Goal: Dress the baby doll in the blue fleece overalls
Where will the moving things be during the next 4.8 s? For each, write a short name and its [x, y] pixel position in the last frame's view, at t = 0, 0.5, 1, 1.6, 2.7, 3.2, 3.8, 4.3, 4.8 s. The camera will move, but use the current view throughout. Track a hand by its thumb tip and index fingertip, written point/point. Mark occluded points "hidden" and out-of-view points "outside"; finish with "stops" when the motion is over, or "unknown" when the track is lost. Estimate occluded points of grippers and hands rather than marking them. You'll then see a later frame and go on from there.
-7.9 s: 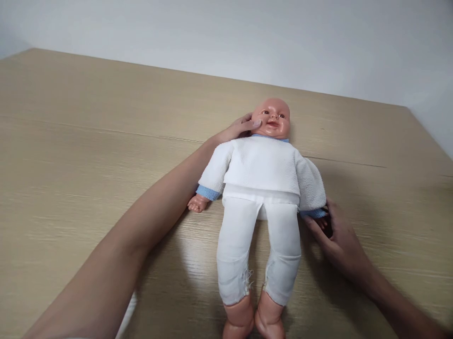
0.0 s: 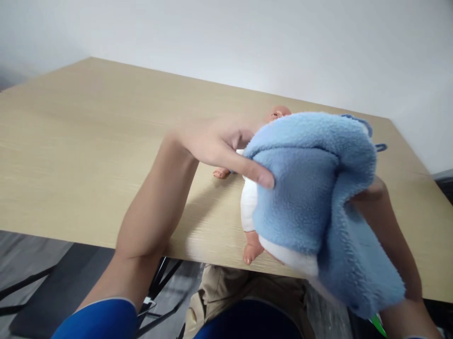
blue fleece overalls: [319, 202] [325, 190] [308, 230] [283, 254] [274, 227] [262, 223] [264, 205] [266, 204] [276, 212]
left hand: [283, 183]/[267, 166] [280, 213]/[270, 167] [289, 249]/[275, 234] [264, 258]/[260, 235] [251, 223]/[251, 218] [246, 222]/[246, 221] [241, 205]/[238, 193] [242, 199]/[241, 191] [263, 188]/[259, 173]

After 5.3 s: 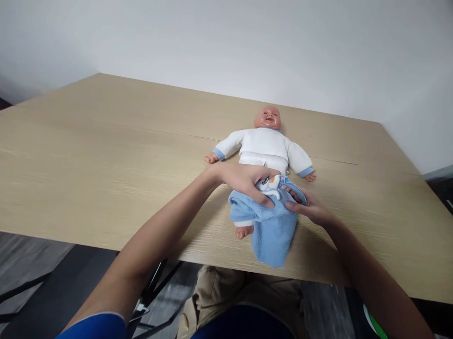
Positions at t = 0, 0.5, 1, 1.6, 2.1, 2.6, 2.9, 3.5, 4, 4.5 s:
blue fleece overalls: [269, 217] [274, 218] [282, 215] [278, 212] [277, 205] [275, 197] [274, 197] [273, 223] [273, 225] [274, 218]
left hand: [270, 210]/[278, 194] [265, 219]/[268, 207] [253, 229]/[268, 217] [252, 229]/[264, 230] [264, 216]/[271, 212] [267, 212]/[279, 202] [266, 208]/[274, 200] [273, 215]/[271, 207] [268, 220]/[277, 204] [270, 217]/[275, 196]
right hand: [283, 204]/[276, 193] [294, 200]/[289, 199] [298, 189]/[290, 193] [296, 205]/[286, 204] [302, 231]/[274, 211] unknown

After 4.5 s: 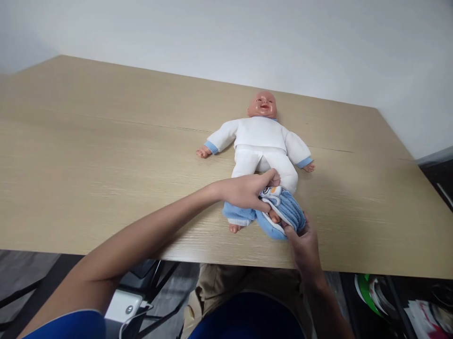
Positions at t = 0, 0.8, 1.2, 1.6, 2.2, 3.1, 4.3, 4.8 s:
baby doll in white outfit: [260, 141] [260, 141] [260, 141] [260, 141] [258, 150] [256, 154] [262, 151] [260, 153]
blue fleece overalls: [273, 212] [271, 199] [267, 199] [263, 183] [256, 182] [252, 184] [261, 183] [258, 183]
left hand: [269, 212]/[273, 190] [266, 206]/[261, 199] [250, 212]/[248, 187] [246, 165]/[237, 166] [244, 155]/[232, 158] [235, 151]/[237, 157] [227, 161]/[228, 157] [237, 156]/[244, 153]
right hand: [281, 221]/[283, 214] [286, 210]/[287, 203] [287, 209]/[288, 197] [285, 161]/[288, 166] [285, 157]/[289, 166] [280, 153]/[278, 159] [289, 168]/[297, 174] [286, 162]/[281, 167]

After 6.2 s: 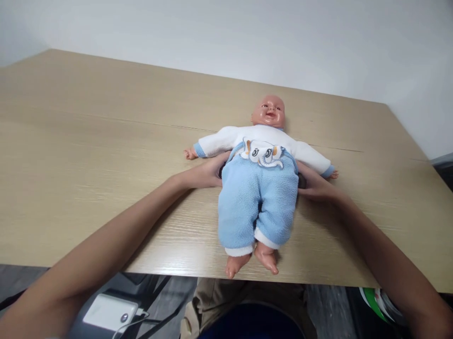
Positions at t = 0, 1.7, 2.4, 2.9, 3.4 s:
blue fleece overalls: [258, 191] [261, 178] [259, 181] [259, 178] [260, 184]
left hand: [236, 187]/[243, 161] [241, 154]/[243, 156] [228, 157]/[228, 151] [243, 139]/[236, 147] [240, 156]/[234, 159]

